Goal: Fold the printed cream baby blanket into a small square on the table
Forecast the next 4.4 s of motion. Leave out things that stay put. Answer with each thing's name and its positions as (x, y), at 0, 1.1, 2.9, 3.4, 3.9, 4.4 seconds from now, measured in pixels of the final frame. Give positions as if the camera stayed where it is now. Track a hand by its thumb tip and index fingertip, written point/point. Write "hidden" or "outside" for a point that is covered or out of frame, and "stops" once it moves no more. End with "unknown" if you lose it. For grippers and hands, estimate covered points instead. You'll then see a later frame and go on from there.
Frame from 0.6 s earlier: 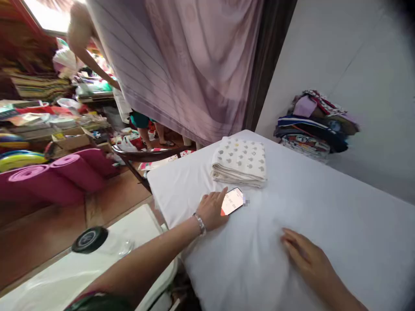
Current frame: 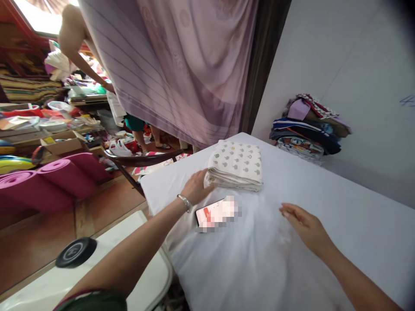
cream baby blanket with mushroom print: (236, 163) (237, 162) outside outside hidden outside
right hand: (285, 213)/(281, 207) (255, 169)/(259, 171) unknown

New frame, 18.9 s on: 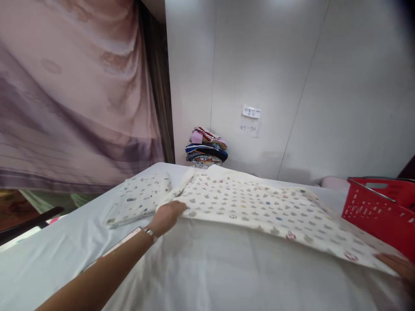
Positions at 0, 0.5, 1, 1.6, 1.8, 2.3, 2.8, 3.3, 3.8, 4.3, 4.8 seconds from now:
cream baby blanket with mushroom print: (259, 212) (256, 263) (240, 254) (223, 248) (224, 242) (216, 235) (228, 230) (227, 237) (221, 256) (261, 276) (264, 280)
left hand: (175, 213)/(188, 209) (150, 296)/(167, 273) (152, 234)/(158, 223) (180, 203)/(175, 196) (184, 204)/(182, 199) (204, 209)/(209, 206) (182, 186)/(180, 185) (188, 184)/(187, 182) (202, 238)/(201, 218) (196, 242)/(202, 224) (202, 263)/(213, 247)

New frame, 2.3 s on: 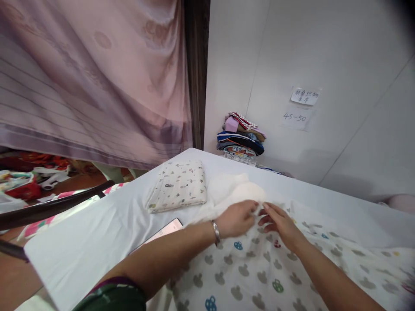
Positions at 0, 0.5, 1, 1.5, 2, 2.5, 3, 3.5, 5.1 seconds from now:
cream baby blanket with mushroom print: (269, 257) (275, 246) (279, 260) (285, 297) outside outside outside outside (300, 302)
left hand: (252, 219)/(258, 216) (216, 177)/(213, 176) (225, 178)/(223, 175) (256, 261)/(251, 230) (250, 267)/(256, 243) (261, 301)/(278, 285) (263, 310)/(276, 287) (194, 208)/(195, 187) (175, 200)/(180, 186)
right hand: (265, 208)/(259, 208) (269, 235)/(264, 222) (277, 235)/(271, 231) (255, 269)/(252, 253) (277, 299)/(269, 277) outside/(273, 289) outside/(269, 284) (299, 291)/(285, 266) (303, 213)/(302, 213)

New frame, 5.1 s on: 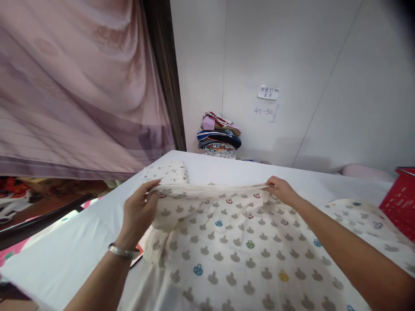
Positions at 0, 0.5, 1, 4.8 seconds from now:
cream baby blanket with mushroom print: (259, 246) (263, 247) (269, 257) (272, 264)
left hand: (155, 193)/(159, 182) (158, 169)/(161, 166) (160, 176)/(165, 173) unknown
right hand: (266, 188)/(266, 188) (276, 193)/(273, 195) (273, 201)/(270, 203) outside/(412, 260)

